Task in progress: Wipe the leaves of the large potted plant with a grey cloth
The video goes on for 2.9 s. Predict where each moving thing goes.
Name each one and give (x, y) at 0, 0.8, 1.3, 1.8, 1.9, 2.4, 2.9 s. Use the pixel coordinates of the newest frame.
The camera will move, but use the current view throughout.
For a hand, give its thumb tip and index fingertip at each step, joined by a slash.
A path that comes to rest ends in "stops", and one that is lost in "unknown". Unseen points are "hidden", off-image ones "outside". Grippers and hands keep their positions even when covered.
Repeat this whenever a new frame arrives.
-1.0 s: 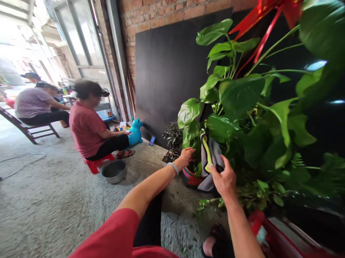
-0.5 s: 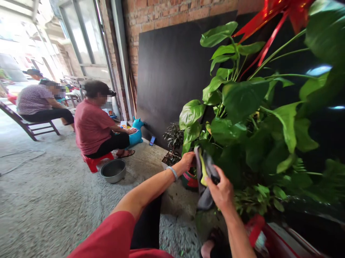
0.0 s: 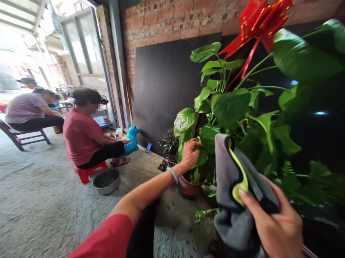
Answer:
grey cloth with yellow-green underside: (237, 193) (220, 204) (211, 178) (203, 158) (197, 151) (198, 157) (206, 193)
left hand: (198, 153)/(202, 146) (201, 161)/(204, 152) (190, 165)/(189, 161) (181, 146)/(180, 144) (181, 147)/(181, 145) (183, 152)/(180, 151) (174, 153)/(173, 151)
right hand: (236, 187)/(248, 177) (224, 192)/(228, 185) unknown

